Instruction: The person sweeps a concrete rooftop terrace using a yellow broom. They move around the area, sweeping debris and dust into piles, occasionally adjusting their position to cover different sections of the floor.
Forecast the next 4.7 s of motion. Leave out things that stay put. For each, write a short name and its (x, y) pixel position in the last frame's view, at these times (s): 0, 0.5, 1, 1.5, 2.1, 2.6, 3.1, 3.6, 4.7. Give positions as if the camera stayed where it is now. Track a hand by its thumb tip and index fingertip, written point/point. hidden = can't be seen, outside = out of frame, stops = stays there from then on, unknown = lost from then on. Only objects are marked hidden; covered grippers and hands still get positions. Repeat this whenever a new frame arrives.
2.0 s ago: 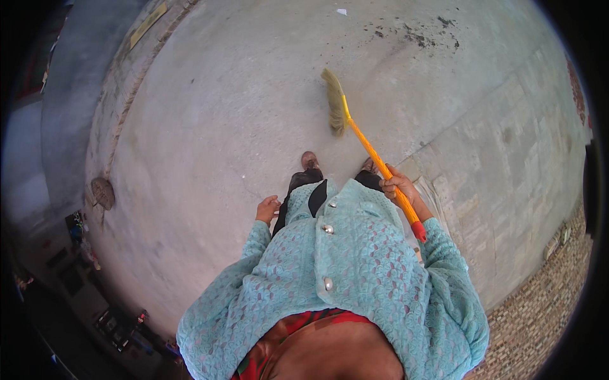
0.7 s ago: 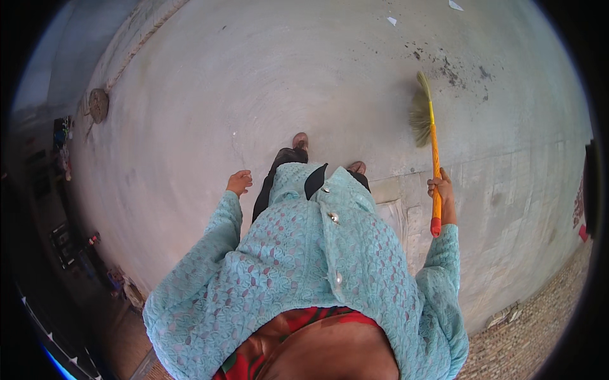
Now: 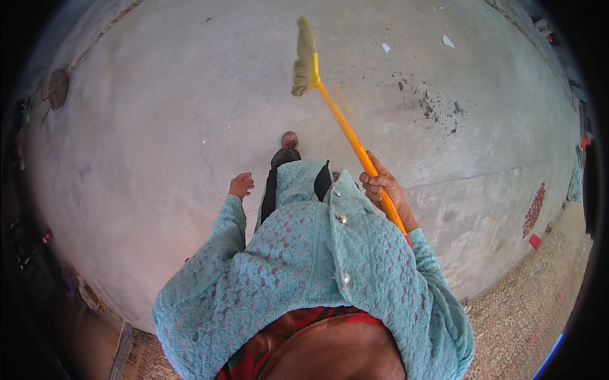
yellow broom with orange handle: (341, 119) (347, 109) (445, 116) (367, 102) (421, 91) (436, 70) (390, 39) (440, 22) (462, 16)
pile of dark dirt and debris: (433, 104) (433, 104) (445, 112) (437, 103) stops
left hand: (249, 181)/(249, 176) (241, 187)/(242, 185) (273, 148)/(271, 143) (259, 170)/(259, 167) (269, 166)/(267, 164) (281, 164)/(277, 160) (282, 138)/(283, 136) (286, 87)/(284, 88) (318, 51)/(313, 53)
right hand: (373, 181)/(368, 153) (377, 132)/(373, 131) (444, 135)/(442, 128) (395, 136)/(384, 124) (434, 110)/(430, 110) (444, 100)/(438, 83) (412, 54)/(407, 53) (445, 35)/(442, 35) (472, 22)/(468, 21)

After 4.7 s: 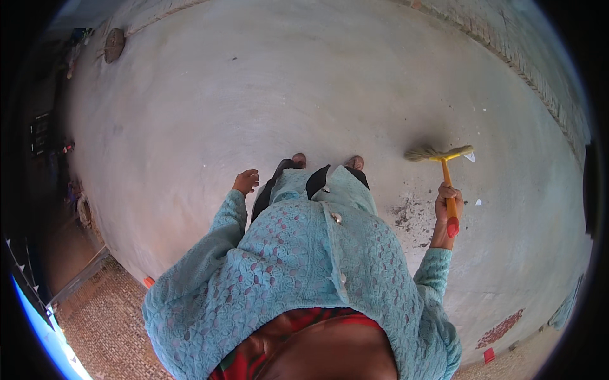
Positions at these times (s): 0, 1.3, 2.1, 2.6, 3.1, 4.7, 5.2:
yellow broom with orange handle: (446, 176) (323, 35) (491, 136) (479, 103) (509, 83) (530, 69) (556, 89)
left hand: (257, 176)/(258, 173) (238, 142)/(242, 141) (291, 81)/(293, 79) (312, 61)/(314, 61) (378, 26)/(375, 28) (439, 23)/(437, 24) (473, 14)/(469, 14)
right hand: (454, 188)/(451, 185) (343, 46)/(337, 47) (484, 153)/(485, 147) (486, 126)/(482, 121) (510, 104)/(509, 103) (536, 90)/(534, 87) (558, 102)/(556, 99)

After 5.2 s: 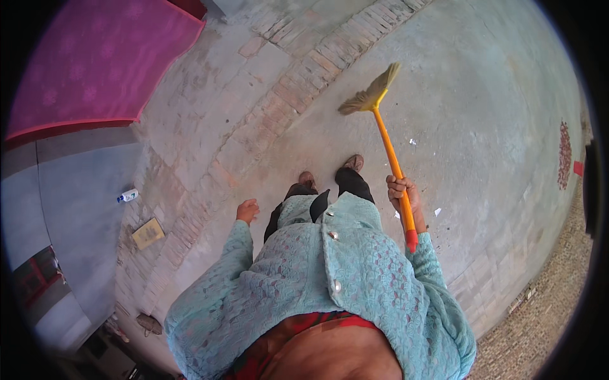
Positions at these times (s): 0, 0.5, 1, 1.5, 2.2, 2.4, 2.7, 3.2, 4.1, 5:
yellow broom with orange handle: (387, 144) (416, 104) (471, 119) (416, 182) (460, 119) (463, 169) (407, 230) (445, 160) (406, 261) (497, 225)
larger triangular white paper scrap: (397, 215) (397, 215) (397, 215) (397, 215) (397, 215) (397, 215) (397, 215) (449, 144) (484, 106) (484, 106)
left hand: (257, 206)/(256, 201) (274, 181)/(272, 176) (302, 117)/(301, 114) (306, 84)/(307, 86) (305, 65)/(304, 66) (315, 68)/(314, 70) (325, 67)/(324, 68) (320, 61)/(318, 62) (371, 71)/(370, 73) (484, 204)/(475, 204)
right hand: (401, 181)/(396, 178) (430, 124)/(425, 121) (469, 141)/(469, 135) (422, 185)/(420, 185) (447, 131)/(447, 132) (437, 192)/(440, 191) (397, 235)/(395, 234) (433, 163)/(434, 164) (395, 258)/(393, 259) (484, 228)/(483, 225)

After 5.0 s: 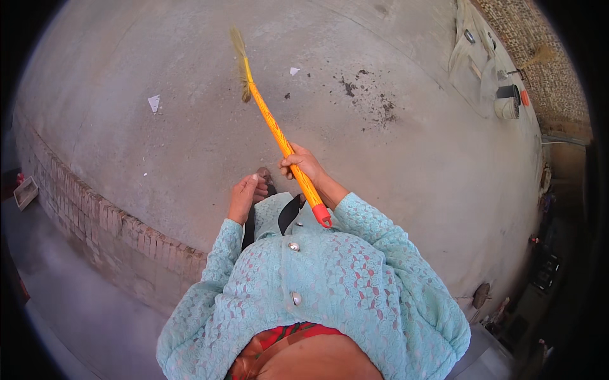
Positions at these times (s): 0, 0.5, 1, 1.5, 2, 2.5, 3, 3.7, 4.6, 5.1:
yellow broom with orange handle: (269, 119) (374, 126) (365, 166) (259, 126) (334, 109) (415, 152) (349, 101) (322, 50) (426, 109) (352, 51)
pile of dark dirt and debris: (367, 97) (367, 97) (367, 97) (367, 97) (367, 97) (367, 97) (367, 81) (253, 45) (311, 28) (318, 19)
left hand: (256, 177)/(263, 182) (350, 178)/(351, 169) (348, 182)/(348, 182) (249, 167)/(247, 164) (289, 175)/(291, 157) (395, 165)/(392, 164) (332, 124)/(329, 125) (321, 96)/(313, 88) (413, 120)/(410, 121) (349, 81)/(342, 81)
right hand: (285, 160)/(282, 148) (358, 148)/(357, 142) (384, 211)/(383, 207) (370, 200)/(369, 194) (368, 212)/(367, 209) (377, 233)/(376, 230) (386, 215)/(383, 212) (386, 111)/(377, 109) (429, 160)/(423, 161) (416, 130)/(409, 129)

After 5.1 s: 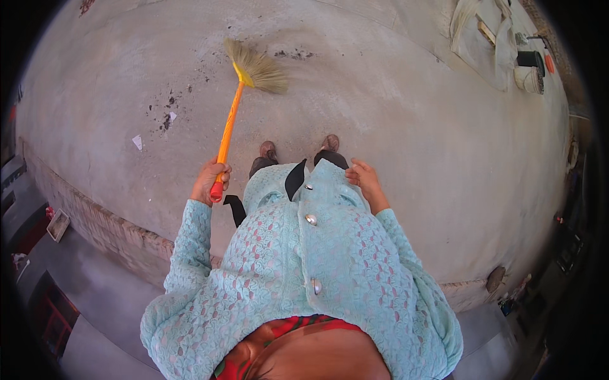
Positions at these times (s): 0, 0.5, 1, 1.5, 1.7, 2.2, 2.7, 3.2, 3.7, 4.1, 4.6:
yellow broom with orange handle: (233, 110) (263, 95) (365, 116) (234, 97) (194, 103) (267, 91) (238, 90) (259, 72) (415, 113) (405, 93) (334, 21)
pile of dark dirt and debris: (179, 98) (195, 84) (195, 84) (174, 96) (160, 104) (184, 79) stops
left hand: (227, 166)/(228, 158) (236, 177)/(240, 156) (340, 143)/(340, 142) (227, 143)/(227, 137) (203, 150)/(202, 140) (250, 154)/(253, 136) (242, 135)/(239, 129) (255, 153)/(248, 127) (359, 129)/(358, 123) (261, 145)/(256, 137) (249, 168)/(249, 167)
right hand: (355, 166)/(352, 161) (352, 165)/(349, 160) (375, 184)/(372, 178) (356, 163)/(353, 157) (350, 153)/(346, 148) (349, 154)/(345, 147) (352, 155)/(349, 148) (307, 123)/(308, 118) (386, 122)/(388, 122) (396, 107)/(396, 109) (368, 64)/(363, 59)

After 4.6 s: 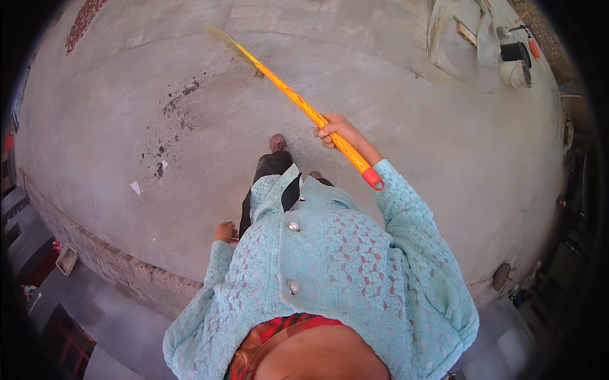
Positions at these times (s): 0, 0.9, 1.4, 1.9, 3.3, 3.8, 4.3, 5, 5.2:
yellow broom with orange handle: (284, 88) (425, 92) (339, 51) (215, 34) (295, 17) (302, 20) (315, 1) (317, 3) (258, 17)
left hand: (234, 225)/(234, 222) (241, 174)/(239, 174) (266, 175)/(266, 174) (249, 188)/(250, 188) unknown
right hand: (322, 132)/(318, 124) (427, 99)/(426, 100) (348, 56)/(347, 60) (241, 21)/(236, 27) (306, 24)/(307, 26) (314, 28)/(314, 30) (334, 6)/(331, 9) (313, 15)/(314, 16) (262, 28)/(265, 29)

